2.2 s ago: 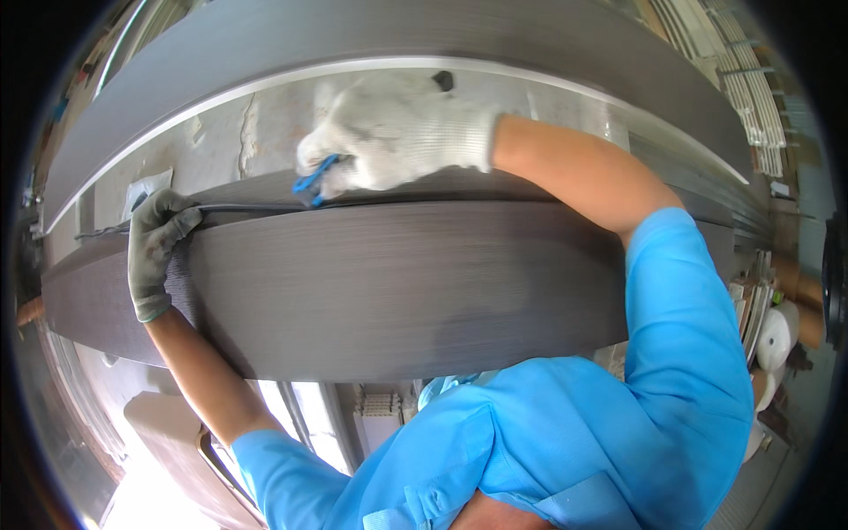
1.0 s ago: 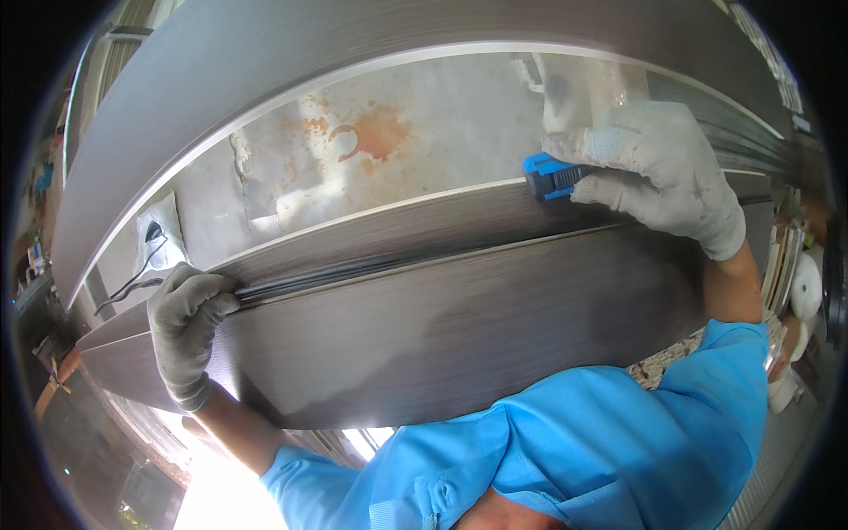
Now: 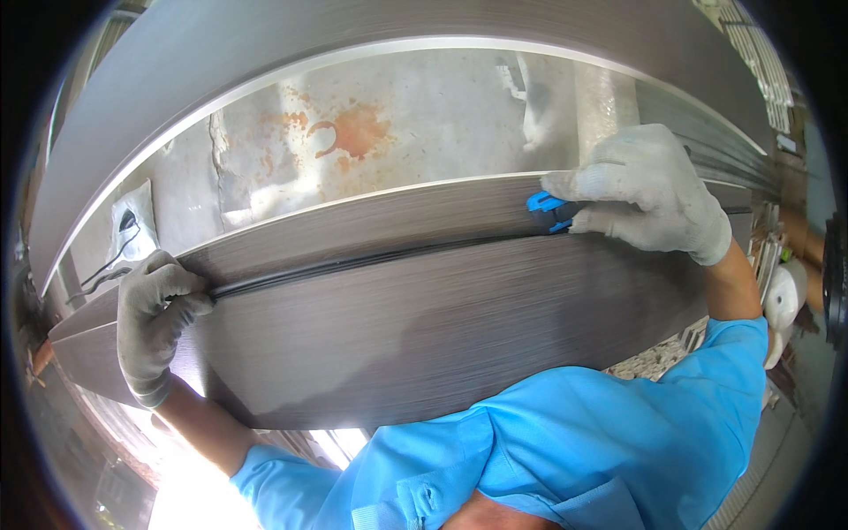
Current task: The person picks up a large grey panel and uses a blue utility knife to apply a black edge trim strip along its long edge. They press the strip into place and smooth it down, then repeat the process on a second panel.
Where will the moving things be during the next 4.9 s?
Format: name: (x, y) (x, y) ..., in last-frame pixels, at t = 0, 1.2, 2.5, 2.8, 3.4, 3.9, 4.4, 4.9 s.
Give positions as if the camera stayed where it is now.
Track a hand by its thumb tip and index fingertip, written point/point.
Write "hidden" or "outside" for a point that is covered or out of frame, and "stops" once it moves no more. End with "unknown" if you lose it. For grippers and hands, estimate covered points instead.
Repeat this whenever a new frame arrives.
blue utility knife: (559, 209) (409, 230) (301, 243) (200, 267) (152, 260) (149, 278) (116, 293) (108, 280)
black edge trim strip: (298, 273) (285, 266) (168, 296) (158, 293) (110, 310) (122, 297) (106, 297) (105, 286)
left hand: (210, 307)/(199, 293) (209, 294)/(194, 277) (124, 311)/(120, 303) (125, 305)/(122, 304) (89, 324)/(86, 315) (97, 311)/(96, 305) (93, 303)/(98, 306) (96, 289)/(98, 286)
right hand: (583, 232)/(555, 187) (449, 239)/(394, 208) (319, 256)/(279, 224) (212, 276)/(187, 252) (157, 268)/(142, 245) (160, 287)/(137, 270) (121, 301)/(115, 283) (112, 291)/(104, 269)

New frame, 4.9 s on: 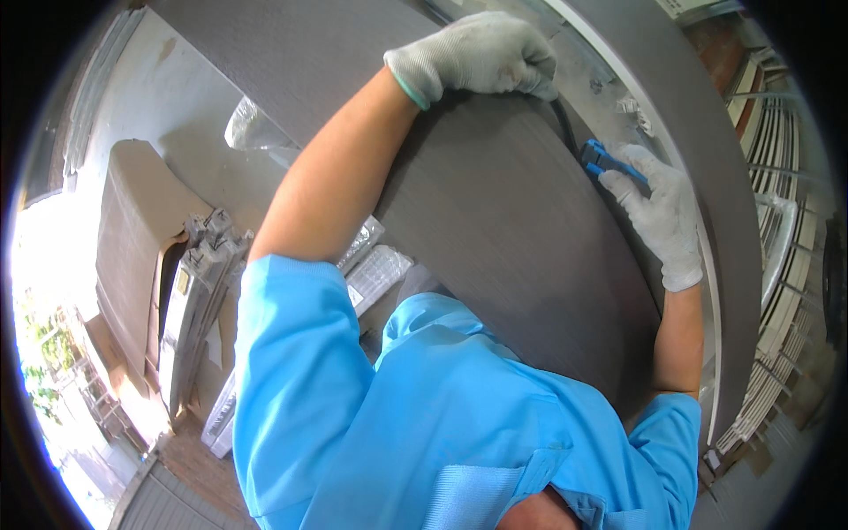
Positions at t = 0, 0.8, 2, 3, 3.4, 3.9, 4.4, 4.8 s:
blue utility knife: (610, 163) (614, 161) (601, 186) (435, 20) (583, 135) (496, 70) (454, 35) (491, 50)
black edge trim strip: (563, 122) (564, 120) (450, 33) (390, 5) (409, 28) (404, 22) (393, 15) outside
left hand: (546, 92)/(533, 85) (547, 83)/(537, 77) outside outside outside outside outside outside
right hand: (603, 174)/(612, 149) (604, 168)/(611, 142) (593, 195)/(609, 180) (433, 28)/(444, 19) (571, 131)/(577, 123) (500, 84)/(501, 65) (466, 51)/(472, 40) (477, 55)/(492, 43)

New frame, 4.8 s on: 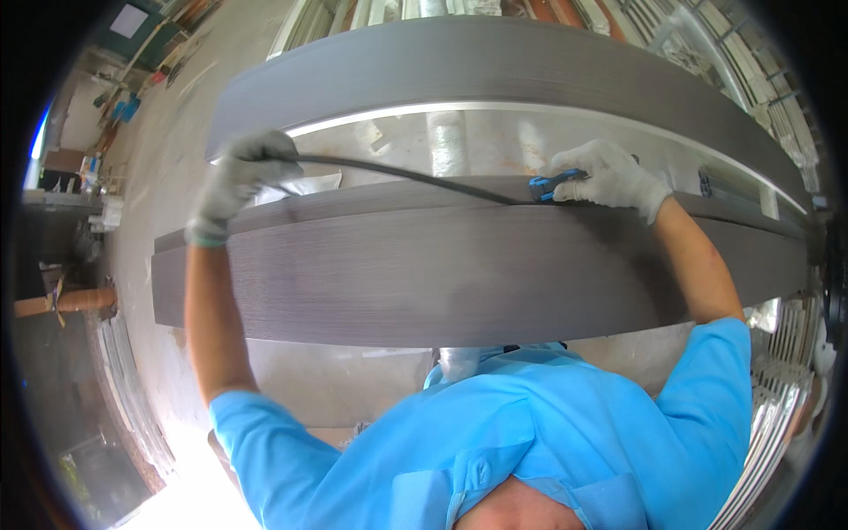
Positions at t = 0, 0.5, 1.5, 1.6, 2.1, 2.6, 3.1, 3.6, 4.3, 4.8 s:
blue utility knife: (556, 183) (566, 185) (399, 184) (407, 184) (431, 187) (435, 195) (334, 209) (235, 225) (176, 238) (146, 215)
black edge trim strip: (391, 171) (392, 197) (353, 173) (330, 171) (318, 190) (336, 236) (313, 249) (279, 239) (253, 235) (286, 232)
left hand: (309, 183)/(305, 175) (294, 206)/(288, 215) (254, 199)/(256, 199) (221, 197)/(223, 198) (173, 222)/(175, 225) (164, 254)/(166, 250) (162, 258)/(171, 255) (168, 248)/(177, 250) stops
right hand: (557, 195)/(546, 175) (564, 200)/(557, 176) (398, 199)/(398, 178) (406, 197)/(407, 177) (432, 201)/(434, 180) (436, 211)/(440, 193) (333, 221)/(333, 198) (236, 232)/(236, 218) (176, 241)/(177, 235) (147, 225)/(149, 213)

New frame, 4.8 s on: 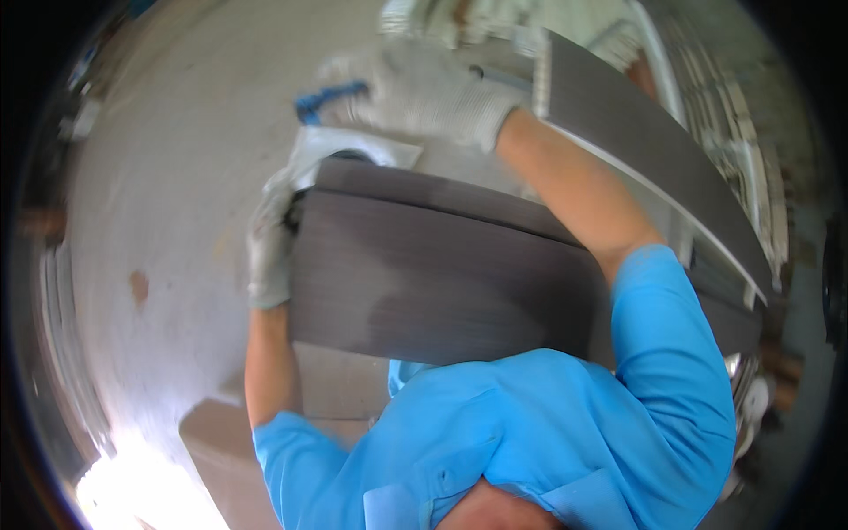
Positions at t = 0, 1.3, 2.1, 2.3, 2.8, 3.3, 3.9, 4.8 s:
blue utility knife: (331, 99) (424, 326) (714, 367) (682, 374) (739, 366) (705, 290) (680, 285) (709, 292)
black edge trim strip: (384, 200) (490, 207) stops
left hand: (282, 184)/(297, 182) (387, 324)/(416, 280) (663, 306)/(674, 294) (679, 342)/(703, 340) (664, 357)/(691, 337) (668, 338)/(677, 296) (666, 338)/(674, 294) (653, 334)/(667, 295)
right hand: (334, 121)/(329, 99) (445, 366)/(454, 303) (705, 378)/(709, 366) (694, 383)/(691, 355) (744, 362)/(746, 346) (706, 297)/(703, 282) (686, 290)/(683, 280) (707, 301)/(704, 291)

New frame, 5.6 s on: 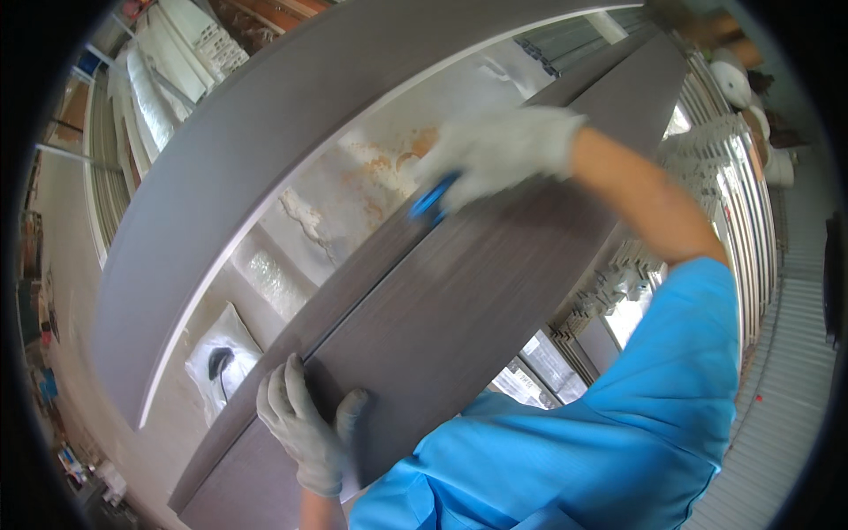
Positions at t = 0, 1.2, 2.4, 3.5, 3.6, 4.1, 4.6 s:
blue utility knife: (435, 196) (524, 128) outside outside (230, 521) (219, 489) (332, 455)
black edge trim strip: (364, 298) (364, 298) (364, 298) (198, 415) (198, 423) (194, 445) (177, 511)
left hand: (363, 394)/(291, 358) (363, 390)/(311, 356) outside/(195, 521) (206, 499)/(211, 487) (204, 504)/(211, 495) (202, 515)/(211, 511) (167, 521)/(175, 516)
right hand: (456, 209)/(439, 200) (510, 143)/(530, 123) outside outside outside/(244, 525) (228, 500)/(228, 488) (333, 467)/(347, 462)

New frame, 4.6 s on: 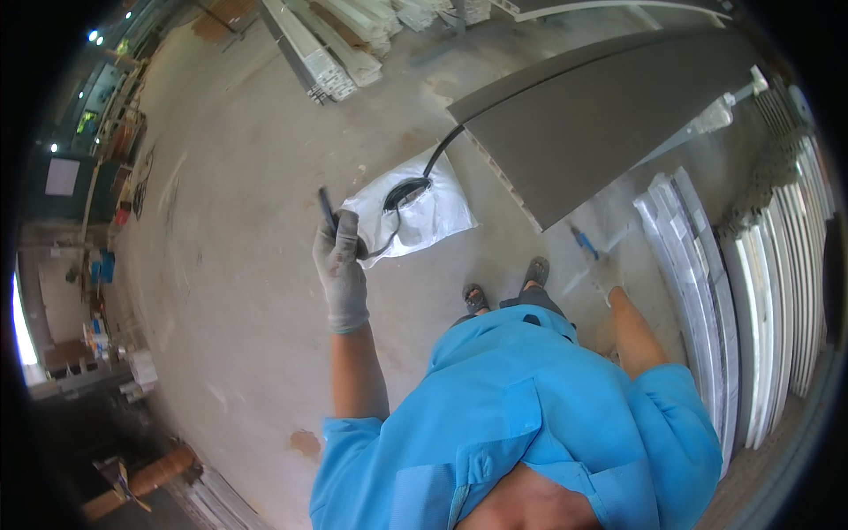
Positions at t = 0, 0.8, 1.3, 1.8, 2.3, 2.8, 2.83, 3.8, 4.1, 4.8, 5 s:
blue utility knife: (584, 242) (753, 104) (770, 122) (780, 134) (786, 142) (763, 265) (760, 268) (760, 119) (738, 44) outside outside
black edge trim strip: (347, 236) outside outside (708, 17) (684, 29) (706, 20) (706, 20) hidden hidden hidden hidden
large grey panel: (616, 103) (616, 103) (616, 103) (616, 103) (616, 103) (616, 103) (616, 103) (679, 74) (667, 76) (640, 98) (647, 45)
right hand: (585, 255)/(591, 262) (751, 98)/(728, 74) unknown

